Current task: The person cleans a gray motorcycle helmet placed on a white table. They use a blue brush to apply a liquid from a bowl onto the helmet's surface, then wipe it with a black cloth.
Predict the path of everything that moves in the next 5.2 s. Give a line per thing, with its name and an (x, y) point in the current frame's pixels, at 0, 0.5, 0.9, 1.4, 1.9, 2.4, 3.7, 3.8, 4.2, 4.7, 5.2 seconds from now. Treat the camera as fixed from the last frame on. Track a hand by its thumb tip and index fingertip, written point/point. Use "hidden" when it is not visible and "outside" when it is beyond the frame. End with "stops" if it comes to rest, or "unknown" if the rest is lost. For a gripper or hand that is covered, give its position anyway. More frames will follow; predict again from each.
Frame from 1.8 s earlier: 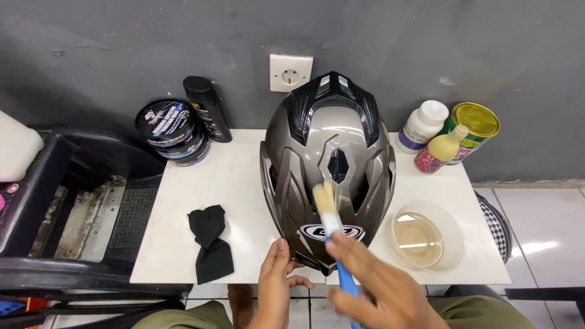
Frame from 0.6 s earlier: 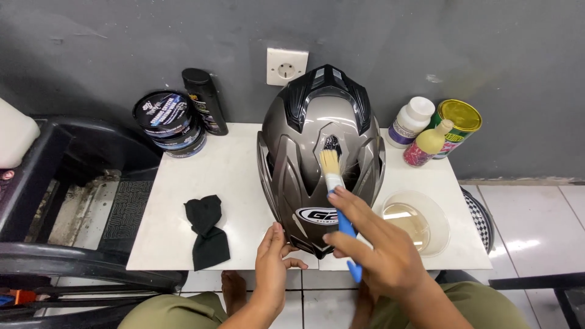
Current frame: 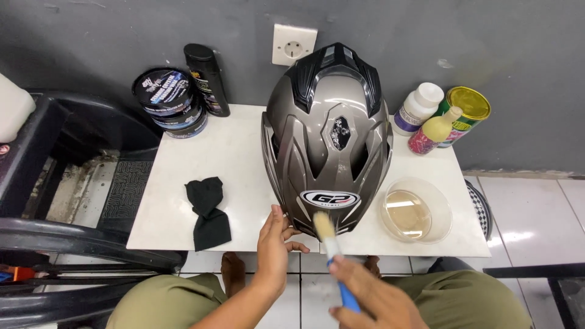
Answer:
blue-handled brush: (340, 272) (338, 279) (344, 264) (340, 289) (316, 180) (329, 210) (300, 246) (304, 249) (297, 189) (298, 251) (332, 282)
left hand: (275, 207)/(285, 205) (275, 208)/(288, 206) (275, 206)/(294, 208) (274, 206)/(293, 208) (278, 209)/(288, 205) (277, 208)/(285, 208) (254, 211)/(292, 206) (253, 212)/(291, 207) (245, 209)/(285, 202) stops
right hand: (337, 314)/(336, 278) (330, 316)/(338, 311) (345, 303)/(341, 293) (337, 320)/(336, 310) (329, 192)/(314, 191) (344, 233)/(331, 226) (301, 283)/(304, 272) (307, 280)/(303, 267) (301, 223)/(288, 197) (304, 299)/(296, 287) (335, 310)/(330, 299)

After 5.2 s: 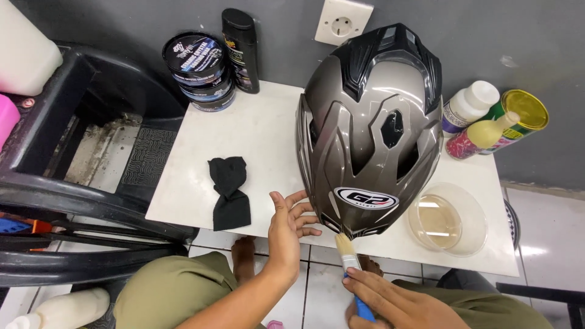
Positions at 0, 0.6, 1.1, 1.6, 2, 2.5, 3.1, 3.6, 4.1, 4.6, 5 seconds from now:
blue-handled brush: (356, 286) (327, 267) (321, 200) (300, 193) (304, 218) (290, 169) (277, 143) (271, 180) (296, 251) (304, 243) (295, 220)
left hand: (271, 195)/(309, 193) (268, 198)/(311, 195) (270, 199)/(311, 194) (289, 211)/(315, 200) (328, 231)/(324, 222) (335, 230)/(326, 209) (293, 216)/(313, 207) (291, 220)/(313, 214) (267, 213)/(305, 206) (262, 211)/(301, 203) (265, 210)/(300, 202)
right hand: (358, 317)/(354, 304) (324, 307)/(323, 295) (316, 237)/(316, 219) (301, 220)/(293, 210) (300, 259)/(295, 241) (294, 199)/(279, 193) (297, 169)/(266, 165) (272, 216)/(257, 203) (281, 301)/(281, 267) (296, 295)/(289, 261) (291, 278)/(285, 249)

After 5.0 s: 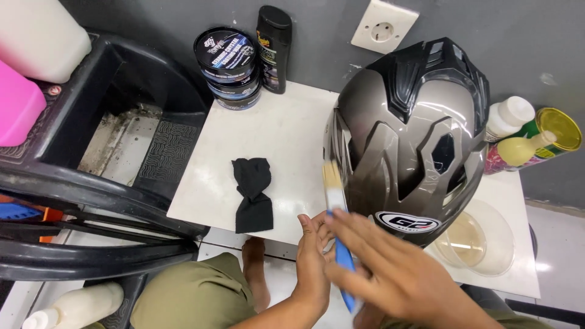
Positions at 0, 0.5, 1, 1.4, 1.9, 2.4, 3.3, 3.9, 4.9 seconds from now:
gray motorcycle helmet: (409, 143) (409, 148) (409, 147) (409, 144) (408, 146) (401, 148) (361, 135) (359, 134) hidden
blue-handled brush: (340, 235) (358, 276) (354, 272) (356, 255) (354, 266) (375, 274) (494, 253) (444, 245) (456, 245)
black cloth: (253, 195) (253, 195) (253, 195) (253, 195) (253, 195) (253, 195) (253, 195) (253, 195) (236, 184)
left hand: (298, 218)/(330, 210) (293, 215)/(332, 206) (293, 214)/(330, 205) (296, 213)/(332, 208) (314, 210)/(339, 209) (325, 206)/(341, 209) (315, 192)/(319, 181) (303, 196)/(315, 199) unknown
right hand: (337, 296)/(329, 265) (351, 316)/(348, 274) (354, 307)/(349, 290) (360, 313)/(354, 288) (375, 298)/(362, 291) outside/(414, 326) (560, 279)/(554, 260) (475, 275)/(467, 254) (227, 211)/(228, 182)

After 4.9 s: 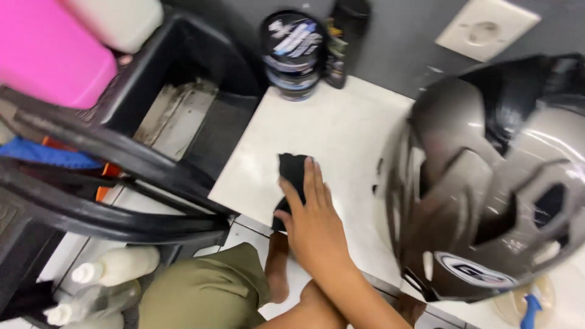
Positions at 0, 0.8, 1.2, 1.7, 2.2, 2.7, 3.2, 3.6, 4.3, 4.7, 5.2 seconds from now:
gray motorcycle helmet: hidden (497, 177) (507, 189) (569, 205) (548, 184) (557, 186) (575, 198) (565, 194) stops
black cloth: (291, 183) (330, 200) (552, 232) (549, 199) (534, 188) (498, 223) (486, 243) (501, 217) (480, 235) (486, 225) (454, 269)
right hand: (280, 215)/(285, 183) (346, 215)/(347, 189) outside outside outside outside/(553, 220) (563, 262)/(531, 242) (555, 231)/(559, 213) (523, 246)/(530, 230) (534, 228)/(547, 218) (528, 285)/(496, 262)

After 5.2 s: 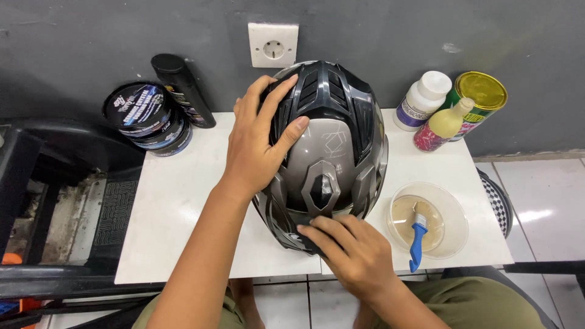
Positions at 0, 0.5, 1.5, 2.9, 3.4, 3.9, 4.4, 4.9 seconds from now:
black cloth: (310, 239) (333, 211) (319, 214) (317, 201) (328, 233) (331, 211) (328, 205) (328, 226)
left hand: (301, 117)/(294, 79) (302, 117)/(294, 79) (302, 118)/(294, 79) (303, 117)/(295, 79) (302, 117)/(294, 78) (303, 118)/(293, 79) (298, 123)/(283, 80) (252, 186)/(245, 177)
right hand: (322, 229)/(304, 222) (333, 205)/(329, 194) (326, 207)/(314, 197) (326, 192)/(314, 180) (331, 225)/(329, 213) (335, 208)/(329, 197) (329, 202)/(325, 192) (328, 219)/(324, 211)

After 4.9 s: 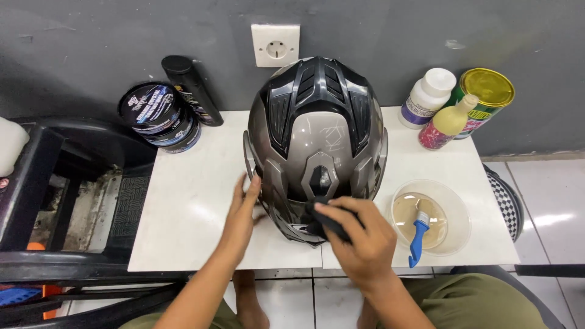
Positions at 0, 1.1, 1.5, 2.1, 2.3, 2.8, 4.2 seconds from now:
gray motorcycle helmet: (315, 150) (300, 160) (302, 157) (297, 154) (297, 151) (295, 151) (296, 142)
black cloth: (325, 219) (325, 182) (317, 182) (310, 165) (317, 212) (307, 179) (310, 248)
left hand: (255, 181)/(249, 173) (242, 206)/(263, 198) (236, 195)/(260, 193) (233, 188)/(257, 187) (230, 187)/(255, 187) (228, 187)/(253, 186) (228, 172)/(254, 171)
right hand: (326, 213)/(321, 204) (320, 176)/(314, 162) (320, 172)/(303, 162) (327, 159)/(304, 149) (338, 214)/(306, 202) (319, 168)/(300, 162) (319, 239)/(301, 229)

